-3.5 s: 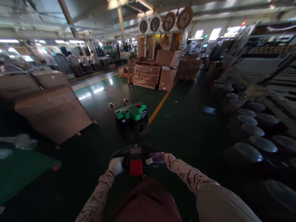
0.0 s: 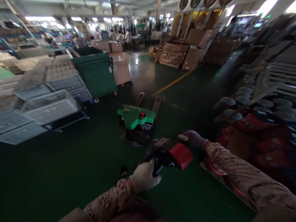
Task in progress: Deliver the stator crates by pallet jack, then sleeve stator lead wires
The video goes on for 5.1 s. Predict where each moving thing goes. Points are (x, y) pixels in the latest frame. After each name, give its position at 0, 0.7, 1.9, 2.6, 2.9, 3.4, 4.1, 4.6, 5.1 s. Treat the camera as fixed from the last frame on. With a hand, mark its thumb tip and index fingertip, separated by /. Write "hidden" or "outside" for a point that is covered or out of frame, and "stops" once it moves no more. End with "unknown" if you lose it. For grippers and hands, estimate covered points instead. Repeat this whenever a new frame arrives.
green electric pallet jack: (138, 121) (123, 99) (124, 70) (121, 68) (123, 66) (134, 62) (142, 58) (140, 54) (140, 52)
left hand: (160, 178)/(154, 163) (117, 130)/(119, 126) (102, 84)/(104, 85) (99, 77)/(101, 79) (104, 75)/(107, 76) unknown

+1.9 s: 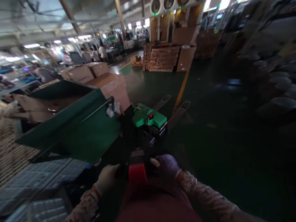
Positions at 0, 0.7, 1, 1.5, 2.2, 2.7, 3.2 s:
green electric pallet jack: (149, 121) (136, 114) (138, 108) (148, 93) (151, 79) (145, 74) (143, 71)
left hand: (118, 176)/(120, 172) (98, 148)/(103, 147) (106, 134)/(110, 131) unknown
right hand: (149, 159)/(155, 166) (124, 146)/(127, 154) (128, 133)/(130, 140) (137, 113)/(140, 118) (139, 89)/(141, 95) (132, 82)/(132, 87) (131, 81)/(131, 85)

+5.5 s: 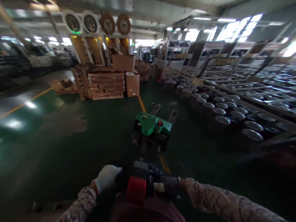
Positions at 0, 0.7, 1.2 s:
green electric pallet jack: (153, 128) (187, 152) (239, 182)
left hand: (120, 181)/(123, 178) outside outside

